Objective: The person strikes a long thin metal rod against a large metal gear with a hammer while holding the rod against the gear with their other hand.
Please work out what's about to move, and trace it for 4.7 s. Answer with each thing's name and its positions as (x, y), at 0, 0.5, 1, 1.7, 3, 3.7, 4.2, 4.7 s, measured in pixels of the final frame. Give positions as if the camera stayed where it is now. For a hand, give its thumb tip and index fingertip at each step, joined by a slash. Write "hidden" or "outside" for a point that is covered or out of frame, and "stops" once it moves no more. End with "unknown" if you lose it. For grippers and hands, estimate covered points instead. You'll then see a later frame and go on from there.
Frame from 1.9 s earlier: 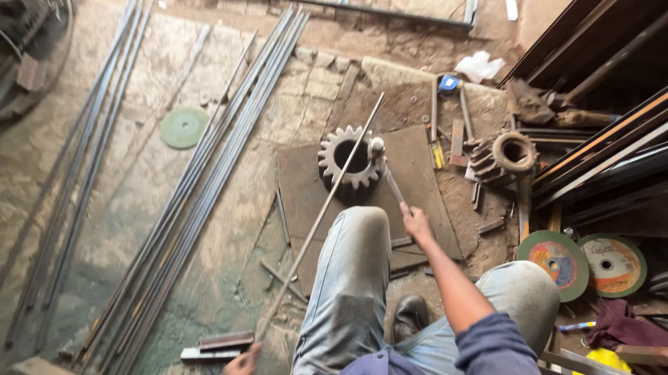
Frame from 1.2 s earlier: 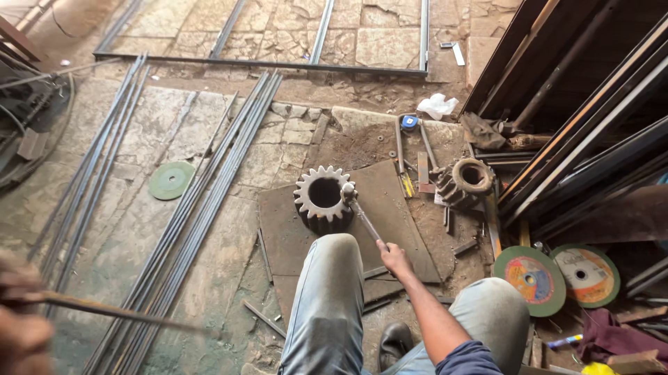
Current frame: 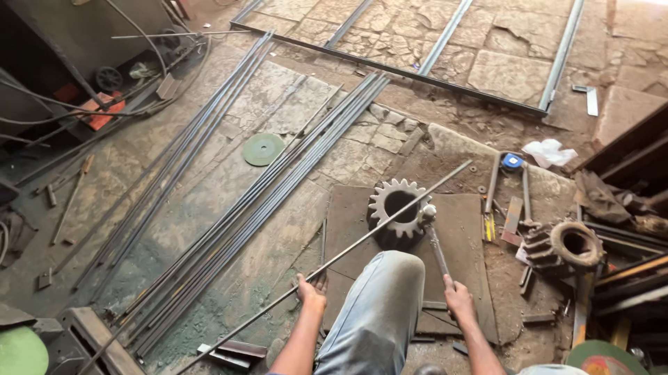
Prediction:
metal hammer: (437, 250) (439, 244) (439, 246) (440, 241) (433, 213) (436, 235) stops
long thin metal rod: (326, 267) (313, 268) (351, 246) (410, 175) (501, 175) (509, 179) (520, 184) (519, 177)
left hand: (295, 266)/(311, 264) (276, 281)/(276, 288) (244, 316)/(229, 330) (334, 261)/(338, 247) (492, 215)/(517, 198) (508, 205)/(534, 211) (520, 237)/(547, 213) (518, 226)/(546, 207)
right hand: (446, 273)/(446, 292) (447, 269)/(445, 289) (447, 268)/(447, 285) (449, 269)/(450, 286) (450, 274)/(448, 284) (439, 280)/(447, 274) (444, 274)/(447, 286) (444, 275)/(447, 279)

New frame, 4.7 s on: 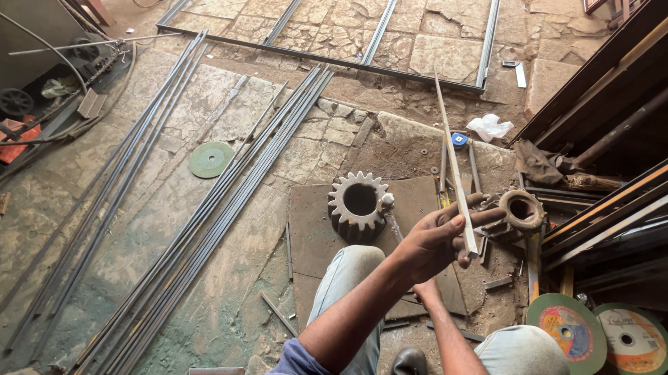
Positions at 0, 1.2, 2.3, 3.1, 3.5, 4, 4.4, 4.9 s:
metal hammer: (395, 227) (399, 234) (403, 235) (407, 242) (416, 233) (404, 219) (410, 250) (425, 286)
long thin metal rod: (454, 169) (491, 164) (384, 166) (387, 187) (367, 221) (318, 282) (292, 287) (358, 289)
left hand: (456, 216)/(482, 195) (496, 211)/(517, 222) (346, 245)/(333, 260) (350, 241)/(350, 243) (341, 260)/(339, 258) (299, 312)/(296, 308) (292, 290)/(291, 286) (383, 229)/(380, 219)
right hand: (406, 266)/(410, 268) (415, 269)/(418, 274) (413, 262)/(415, 282) (416, 265)/(417, 285) (420, 261)/(422, 277) (410, 255)/(409, 266) (416, 279)/(419, 297) (415, 281)/(417, 296)

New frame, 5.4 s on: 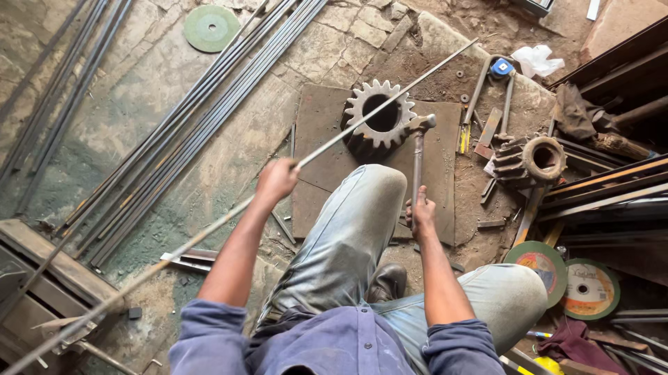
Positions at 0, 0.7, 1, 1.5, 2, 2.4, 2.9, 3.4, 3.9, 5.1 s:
metal hammer: (419, 165) (406, 136) (430, 113) (424, 126) (416, 139) (419, 157) (418, 159) (415, 149) (416, 147) (418, 164)
long thin metal rod: (287, 172) (279, 203) (266, 220) (255, 229) (270, 217) (382, 97) (423, 86) (570, 42) (586, 35) (379, 128)
left hand: (299, 167)/(299, 163) (230, 253)/(232, 244) (204, 275)/(206, 268) (172, 304)/(175, 291) (159, 311)/(162, 306) (302, 177)/(302, 159) (383, 139)/(384, 149) (554, 71)/(574, 95) (571, 65)/(595, 89) (295, 227)/(292, 225)
right hand: (424, 186)/(410, 202) (410, 161)/(406, 178) (429, 154)/(419, 167) (426, 167)/(418, 182) (419, 169)/(417, 184) (421, 183)/(422, 198) (423, 184)/(423, 197) (416, 196)/(422, 197) (415, 194)/(423, 198) (421, 184)/(419, 201)

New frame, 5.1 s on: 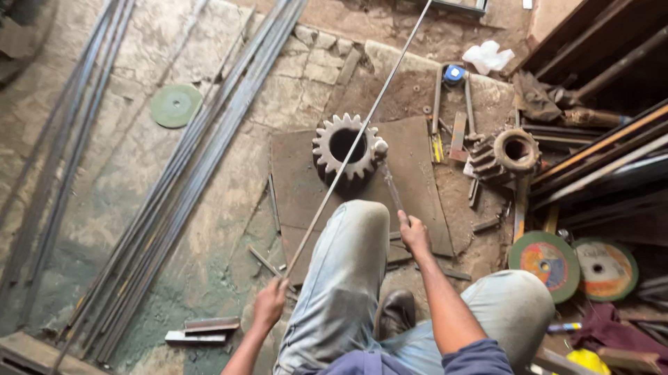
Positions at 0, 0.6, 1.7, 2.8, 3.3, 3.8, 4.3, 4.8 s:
metal hammer: (392, 187) (393, 182) (383, 186) (382, 188) (370, 186) (374, 183) (373, 183) (374, 173)
long thin metal rod: (347, 161) (341, 180) (294, 239) (160, 245) (101, 179) outside stops
left hand: (286, 280)/(283, 277) (326, 199)/(324, 201) (269, 274)/(264, 281) (156, 373)/outside (105, 289)/(99, 296) (169, 181)/(153, 172) (168, 235)/(142, 229) (171, 249)/(143, 243)
right hand: (400, 208)/(403, 224) (402, 206)/(403, 224) (389, 204)/(388, 227) (388, 207)/(391, 230) (379, 204)/(382, 228) (380, 201)/(382, 224) (381, 202)/(383, 225) (382, 198)/(381, 217)

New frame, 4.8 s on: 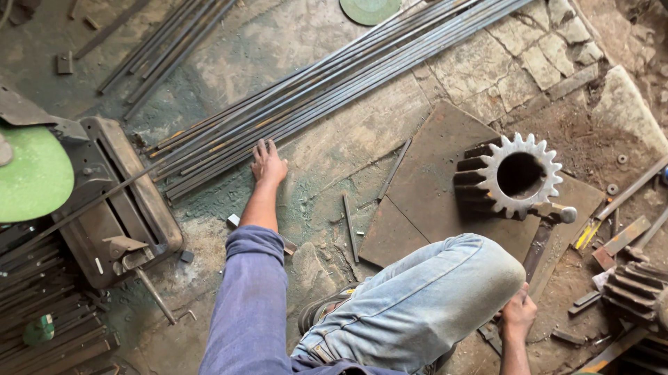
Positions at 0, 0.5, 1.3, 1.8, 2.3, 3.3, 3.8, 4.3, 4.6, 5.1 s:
metal hammer: (536, 250) (541, 244) (533, 251) (517, 246) (519, 243) (527, 277) (527, 274) (564, 280) (555, 271) (520, 292)
long thin metal rod: (350, 102) (360, 102) (481, 144) (594, 172) (580, 183) (584, 174) outside (563, 136) (558, 140) (557, 162)
left hand: (287, 162)/(270, 139) (293, 146)/(281, 137) (322, 214)/(313, 221) (421, 212)/(419, 199) (383, 224)/(395, 196) (476, 204)/(469, 184) outside (431, 187)/(425, 174) (426, 193)/(416, 202) (453, 198)/(445, 205)
right hand: (527, 280)/(505, 291) (531, 273)/(510, 290) (524, 278)/(506, 291) (511, 273)/(495, 282) (512, 271)/(496, 279) (493, 278)/(493, 285) (498, 288)/(523, 278) (551, 281)/(556, 279) (543, 267)/(551, 262) (511, 300)/(520, 279)

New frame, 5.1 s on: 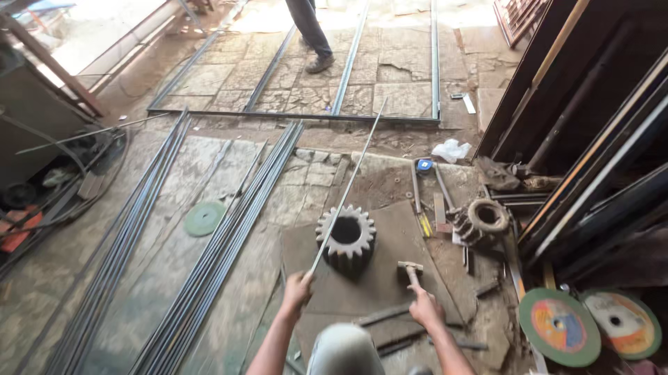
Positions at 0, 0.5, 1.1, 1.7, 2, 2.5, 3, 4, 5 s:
metal hammer: (415, 283) (415, 291) (417, 304) (420, 296) (414, 290) (422, 296) (422, 308) (407, 215) (417, 296)
long thin metal rod: (342, 200) (379, 174) (398, 173) (402, 158) (366, 179) (351, 248) (361, 249) (336, 298) (362, 200)
left hand: (313, 267)/(316, 275) (378, 232)/(382, 239) (401, 219)/(422, 219) (407, 186)/(423, 197) (354, 230)/(360, 238) outside (342, 295)/(335, 291) (331, 307)/(330, 305) (325, 283)/(328, 264)
right hand: (415, 294)/(408, 275) (416, 312)/(408, 297) (419, 321)/(415, 307) (420, 312)/(413, 308) (421, 306)/(414, 300) (428, 322)/(422, 300) (419, 324)/(424, 316) (415, 250)/(414, 256) (421, 303)/(417, 319)

